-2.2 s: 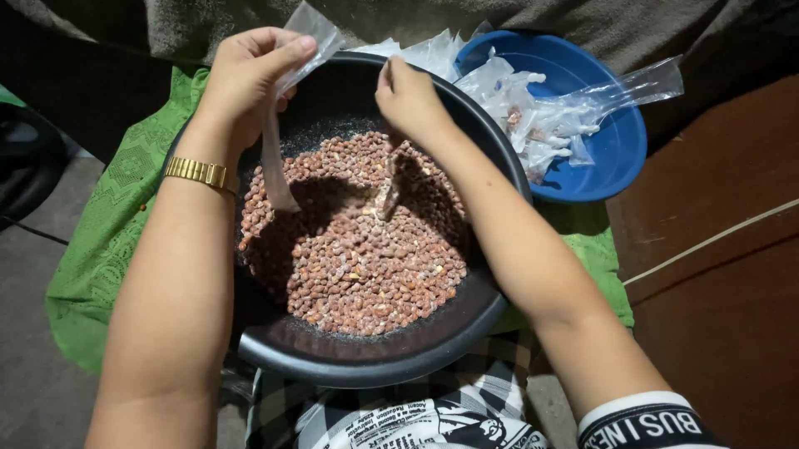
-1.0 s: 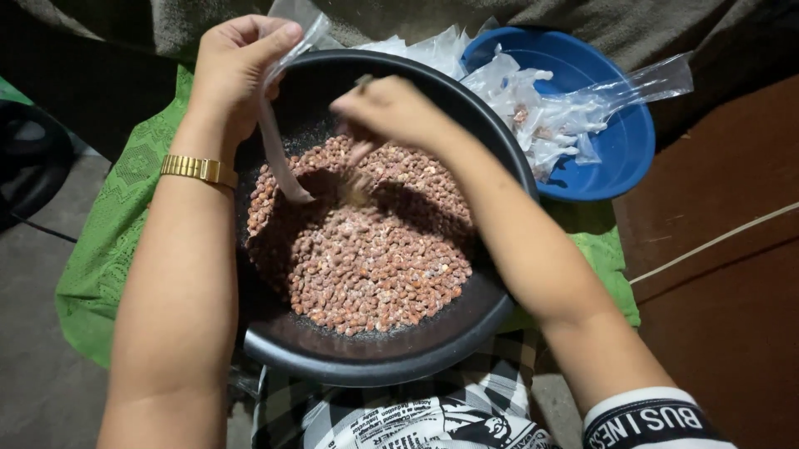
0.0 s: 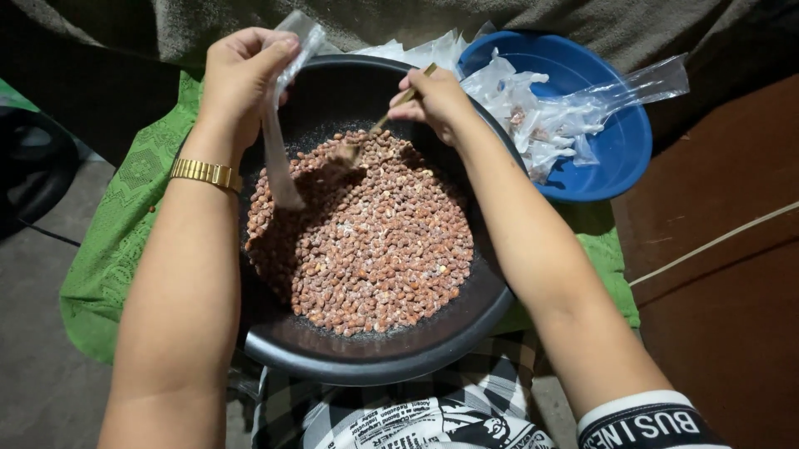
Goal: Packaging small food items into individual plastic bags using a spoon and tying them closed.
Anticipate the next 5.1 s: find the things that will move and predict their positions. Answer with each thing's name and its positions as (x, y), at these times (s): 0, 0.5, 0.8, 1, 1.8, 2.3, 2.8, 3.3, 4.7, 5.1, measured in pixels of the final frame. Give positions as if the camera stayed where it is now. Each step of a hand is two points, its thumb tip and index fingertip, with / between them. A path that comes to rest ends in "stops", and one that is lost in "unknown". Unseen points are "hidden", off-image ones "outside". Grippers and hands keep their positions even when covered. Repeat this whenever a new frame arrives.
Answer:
gold spoon: (385, 118) (427, 53) (442, 37) (441, 41) (442, 41) (391, 138) (412, 87) (445, 47) (450, 46) (443, 47)
small clear plastic bag: (272, 112) (270, 131) (272, 139) (273, 147) (289, 156) (278, 139) (285, 141) (289, 148) (296, 151) (294, 157)
left hand: (299, 43)/(294, 50) (321, 67)/(321, 84) (326, 78)/(328, 105) (335, 91)/(339, 113) (344, 109)/(346, 109) (322, 70)/(317, 78) (331, 79)/(335, 88) (343, 93)/(346, 110) (349, 100)/(355, 121) (350, 106)/(358, 114)
right hand: (406, 76)/(400, 88) (491, 1)/(471, 22) outside/(502, 11) outside/(493, 11) outside (399, 74)/(393, 92) (462, 30)/(446, 47) outside/(501, 15) outside/(509, 2) outside

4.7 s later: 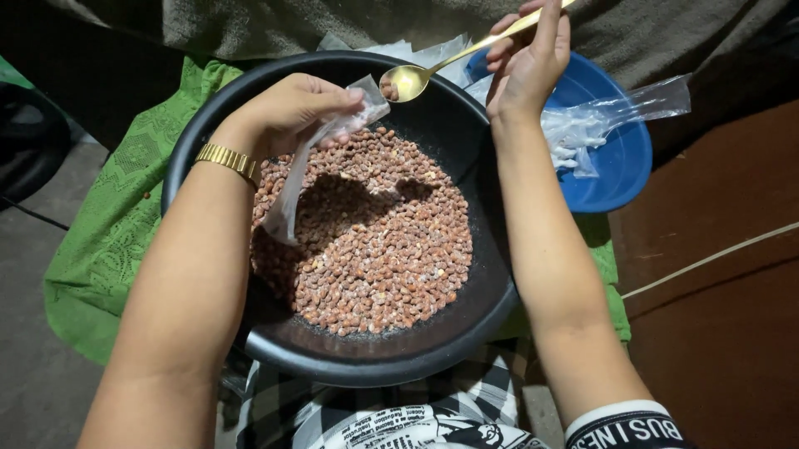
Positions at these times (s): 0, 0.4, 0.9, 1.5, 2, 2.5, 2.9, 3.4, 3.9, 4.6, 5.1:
gold spoon: (464, 52) (457, 53) (466, 54) (442, 45) (433, 143) (408, 183) stops
small clear plastic bag: (306, 147) (303, 153) (301, 152) (304, 154) (305, 133) (347, 92) (374, 71) (354, 70) (357, 79) (341, 63) (369, 89)
left hand: (362, 99)/(366, 120) (363, 105)/(370, 114) (361, 94)/(367, 112) (364, 94)/(375, 108) (343, 34)/(350, 34) (367, 48)/(376, 17) (384, 98)/(376, 133) (381, 100)/(368, 130) (382, 123)/(354, 125) (354, 32)/(355, 31) (377, 79)/(373, 52)
right hand: (555, 1)/(527, 13) outside/(531, 8) outside/(537, 8) outside (420, 60)/(424, 66) (364, 89)/(355, 80) (482, 3)/(458, 25) (465, 5)/(451, 6) (409, 75)/outside (346, 99)/(330, 117) (388, 77)/(385, 60)

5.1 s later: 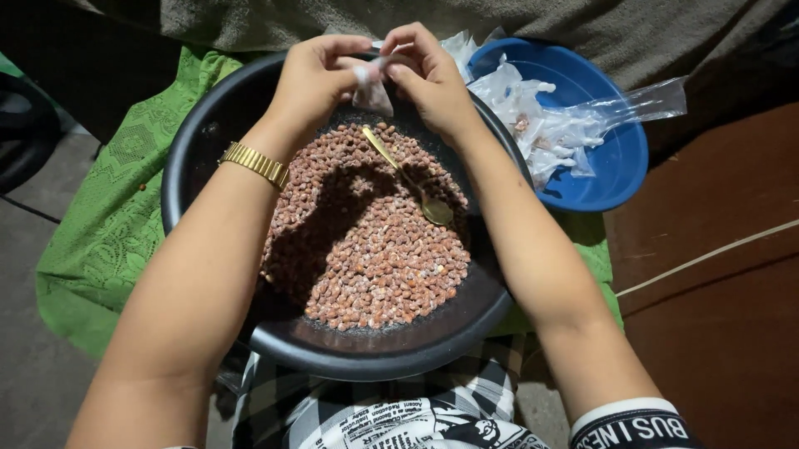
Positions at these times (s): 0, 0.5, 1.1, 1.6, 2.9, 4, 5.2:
small clear plastic bag: (370, 82) (373, 58) (348, 42) (374, 52) (377, 49) hidden hidden
left hand: (378, 72)/(374, 45) (375, 57)/(377, 48) (343, 43)/(306, 6) (365, 65)/(346, 27) (378, 90)/(358, 6) (370, 47)/outside (372, 125)/(379, 75)
right hand: (389, 70)/(386, 53) (360, 65)/(377, 72) (404, 37)/(408, 26) (371, 68)/(372, 69) (401, 34)/(400, 37) (486, 23)/(480, 27) (413, 26)/(424, 18)

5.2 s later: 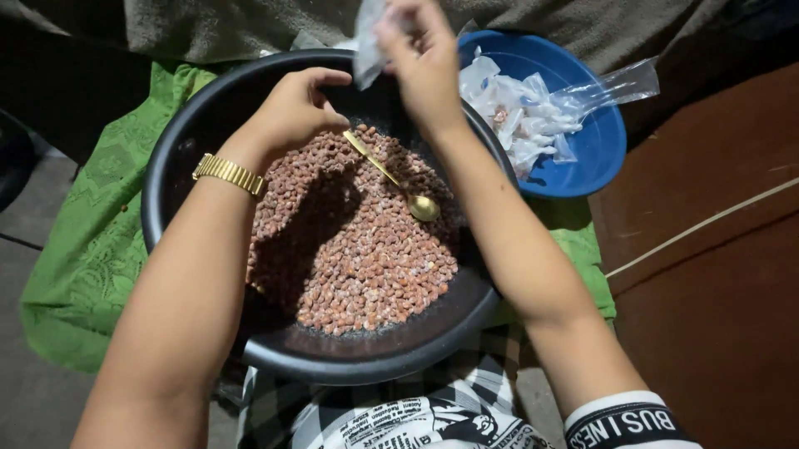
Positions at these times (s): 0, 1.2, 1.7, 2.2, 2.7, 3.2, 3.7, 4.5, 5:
gold spoon: (392, 178) (349, 144) (382, 111) (367, 123) (370, 98) (438, 43) (435, 46) (391, 136) (359, 141)
small clear plastic bag: (371, 44) (278, 92) (272, 97) (271, 105) (270, 108) (266, 115) (265, 117) (289, 85) (269, 88)
left hand: (348, 128)/(351, 79) (312, 64)/(300, 49) (313, 58)/(293, 52) (309, 60)/(292, 54) (310, 69)/(299, 68) (295, 55)/(299, 81) (297, 61)/(302, 84) (294, 51)/(293, 39) (251, 3)/(278, 30)
right hand: (378, 29)/(388, 21) (365, 151)/(362, 149) (402, 41)/(401, 53) (402, 75)/(389, 87) (422, 57)/(407, 68) (522, 9)/(491, 21) (520, 3)/(487, 16) (403, 57)/(403, 61) (385, 76)/(376, 90)

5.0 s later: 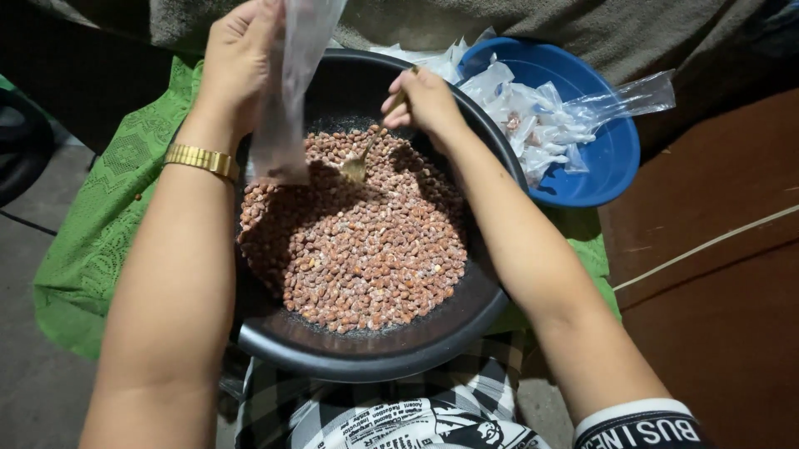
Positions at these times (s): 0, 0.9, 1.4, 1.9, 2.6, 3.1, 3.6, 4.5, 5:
gold spoon: (375, 138) (470, 32) (430, 39) (385, 59) (443, 44) (409, 190) stops
small clear plastic bag: (290, 81) (313, 100) (310, 105) (285, 114) (291, 84) (322, 82) (372, 67) (365, 118) (318, 58)
left hand: outside/(302, 24) (323, 37)/(314, 61) (327, 47)/(319, 65) outside/(248, 40) (307, 37)/(302, 27) (320, 30)/(316, 23) (380, 112)/(373, 124) (374, 129)/(361, 147) (331, 27)/(328, 26)
right hand: (403, 76)/(393, 89) (575, 3)/(547, 11) outside (457, 5)/(431, 11) outside (363, 118)/(359, 84) (405, 32)/(408, 31) (372, 134)/(358, 119) (320, 96)/(307, 115)

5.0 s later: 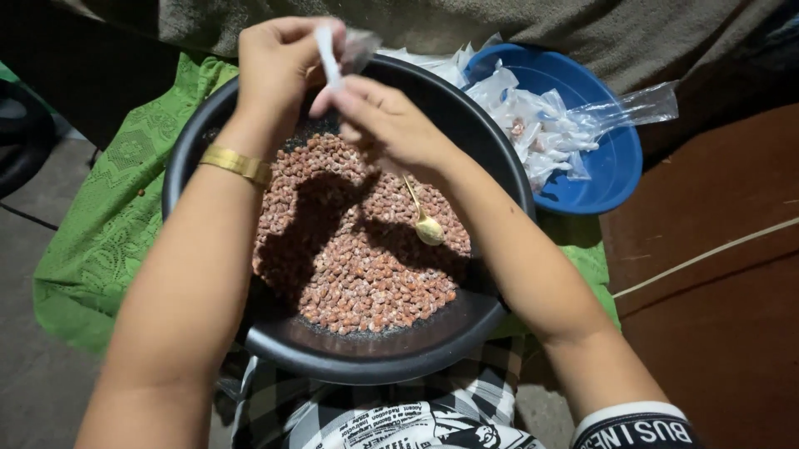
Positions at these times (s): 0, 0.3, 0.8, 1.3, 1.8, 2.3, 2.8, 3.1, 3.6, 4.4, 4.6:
small clear plastic bag: (332, 60) (363, 90) (365, 72) (388, 52) (371, 62) (388, 43) (508, 37) hidden hidden hidden hidden
small clear plastic bag: hidden hidden hidden hidden hidden hidden hidden hidden (503, 53) (402, 51) (344, 50)
left hand: (345, 30)/(342, 29) (379, 86)/(378, 74) (372, 49)/(356, 87) (384, 59)/(385, 62) (380, 67)/(380, 71) (379, 76)/(373, 56) (378, 70)/(364, 14) (371, 68)/outside (383, 97)/(403, 55) (383, 49)/(428, 110) (339, 10)/(377, 60)
right hand: (334, 98)/(320, 117) (375, 87)/(374, 86) (359, 83)/(380, 80) (397, 57)/(399, 56) (386, 70)/(383, 69) (385, 55)/(383, 48) (558, 11)/outside (563, 37)/(569, 32) (509, 55)/(514, 47) unknown

